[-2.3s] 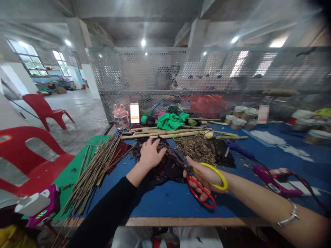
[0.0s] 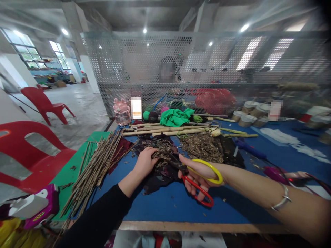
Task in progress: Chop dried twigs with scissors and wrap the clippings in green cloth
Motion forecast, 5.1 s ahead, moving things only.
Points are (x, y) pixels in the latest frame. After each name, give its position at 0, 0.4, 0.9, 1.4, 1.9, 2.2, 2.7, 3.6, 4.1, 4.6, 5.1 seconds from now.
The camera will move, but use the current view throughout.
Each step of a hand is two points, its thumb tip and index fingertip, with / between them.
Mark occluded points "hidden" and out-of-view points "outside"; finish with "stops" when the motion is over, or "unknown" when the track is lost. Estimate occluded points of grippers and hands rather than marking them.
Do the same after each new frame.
scissors with red and yellow handles: (193, 175) (183, 168) (189, 172) (201, 179) (195, 178) (184, 170) (184, 172) (185, 172) (201, 182) (202, 181) (199, 180)
left hand: (158, 157)/(159, 152) (154, 159)/(162, 155) (156, 157)/(158, 151) (151, 165)/(156, 144) (160, 158)/(153, 146) (155, 159)/(160, 152) (152, 161)/(159, 157) (150, 157)/(156, 153) (151, 158)/(154, 144) (144, 155)/(147, 153) (141, 161)/(141, 156)
right hand: (179, 153)/(180, 177) (170, 149)/(172, 169) (175, 155)/(177, 173) (186, 158)/(185, 179) (181, 156)/(181, 179) (171, 150)/(173, 174) (169, 157)/(173, 175) (171, 156)/(173, 173) (189, 161)/(185, 181) (190, 160)/(186, 179) (187, 162)/(183, 180)

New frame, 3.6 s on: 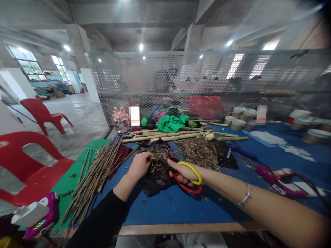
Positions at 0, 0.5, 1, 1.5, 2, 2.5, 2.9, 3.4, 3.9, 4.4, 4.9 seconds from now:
scissors with red and yellow handles: (182, 174) (196, 182) (197, 182) (194, 181) (194, 183) (199, 184) (200, 183) (197, 182) (198, 183) (194, 181) (194, 182)
left hand: (149, 161)/(154, 158) (149, 162)/(152, 149) (143, 160)/(146, 158) (140, 166)/(140, 161) (150, 156)/(151, 156) (162, 162)/(159, 157) (168, 166)/(163, 154) (157, 157)/(158, 153) (165, 166)/(160, 158) (160, 163)/(153, 152) (160, 166)/(162, 159)
right hand: (168, 159)/(171, 176) (184, 163)/(182, 182) (186, 162)/(183, 181) (183, 164)/(180, 182) (182, 165)/(180, 183) (186, 165)/(185, 183) (186, 164)/(186, 181) (185, 163)/(185, 181) (185, 163)/(185, 182) (180, 163)/(181, 182) (181, 163)/(182, 182)

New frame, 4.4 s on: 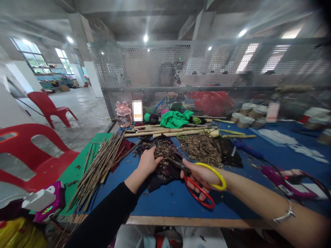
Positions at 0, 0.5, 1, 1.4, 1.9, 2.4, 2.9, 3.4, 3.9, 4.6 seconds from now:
scissors with red and yellow handles: (195, 177) (196, 179) (204, 179) (204, 179) (181, 166) (199, 175) (185, 142) (183, 147) (176, 152) (177, 151)
small pile of dried twig clippings: (163, 152) (165, 153) (160, 152) (157, 149) (156, 151) (160, 154) (162, 156) stops
left hand: (162, 158)/(156, 147) (162, 161)/(164, 154) (176, 163)/(174, 152) (163, 152)/(163, 152) (162, 153)/(162, 154) (163, 153)/(162, 143) (166, 143)/(166, 143) (143, 141)/(145, 138) (150, 143)/(147, 144) (156, 148)/(155, 146)
right hand: (182, 159)/(182, 178) (183, 159)/(184, 178) (192, 159)/(191, 177) (192, 159)/(192, 177) (186, 167)/(180, 160) (195, 173)/(195, 170) (182, 133)/(179, 139) (177, 142)/(176, 143) (169, 148)/(170, 147) (170, 147)/(170, 147)

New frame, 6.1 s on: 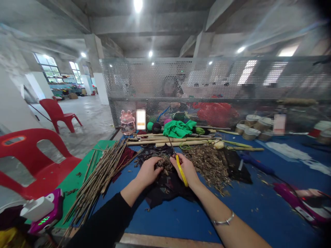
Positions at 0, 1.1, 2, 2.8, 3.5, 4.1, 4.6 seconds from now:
scissors with red and yellow handles: (179, 163) (178, 165) (177, 164) (176, 165) (177, 157) (163, 159) (187, 169)
left hand: (162, 168)/(164, 159) (165, 166)/(167, 163) (162, 171)/(163, 170) (161, 167)/(160, 166) (160, 168)/(160, 166) (158, 169)/(161, 156) (154, 162)/(158, 159)
right hand: (171, 159)/(172, 157) (170, 160)/(172, 157) (170, 161)/(172, 158) (170, 162)/(171, 159) (171, 156)/(172, 149) (163, 163)/(159, 151) (177, 164)/(178, 169)

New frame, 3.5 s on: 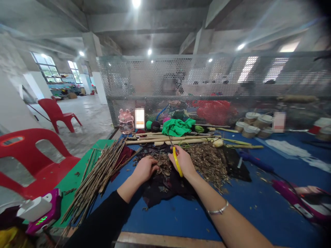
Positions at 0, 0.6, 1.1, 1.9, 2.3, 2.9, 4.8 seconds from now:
scissors with red and yellow handles: (175, 156) (161, 158) (185, 168) (181, 179) (180, 180) (179, 180) hidden
small pile of dried twig clippings: (163, 163) (158, 168) (162, 164) (163, 167) (162, 165) (162, 165) (163, 167)
left hand: (159, 167)/(159, 165) (156, 168)/(159, 155) (153, 161)/(156, 158) (156, 164)/(162, 165) (154, 167)/(161, 167) (156, 169)/(161, 169) (157, 167)/(163, 169)
right hand: (169, 154)/(170, 148) (161, 162)/(157, 150) (175, 163)/(176, 168) (168, 158)/(169, 182) (164, 170)/(173, 184) (161, 168)/(174, 183) unknown

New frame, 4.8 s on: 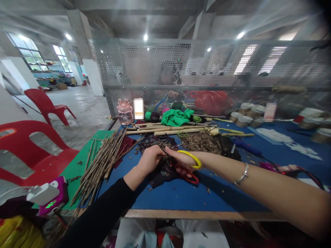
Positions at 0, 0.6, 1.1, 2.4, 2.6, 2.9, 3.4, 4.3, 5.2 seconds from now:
scissors with red and yellow handles: hidden (182, 163) (189, 169) (194, 171) (201, 173) (204, 179) (205, 177) (205, 173) (180, 162)
left hand: (159, 154)/(164, 155) (157, 150)/(159, 149) (157, 147)/(157, 145) (154, 145)/(156, 144) (156, 147)/(153, 149) (162, 161)/(158, 162) (173, 156)/(165, 139) (160, 153)/(151, 140) (160, 156)/(161, 156)

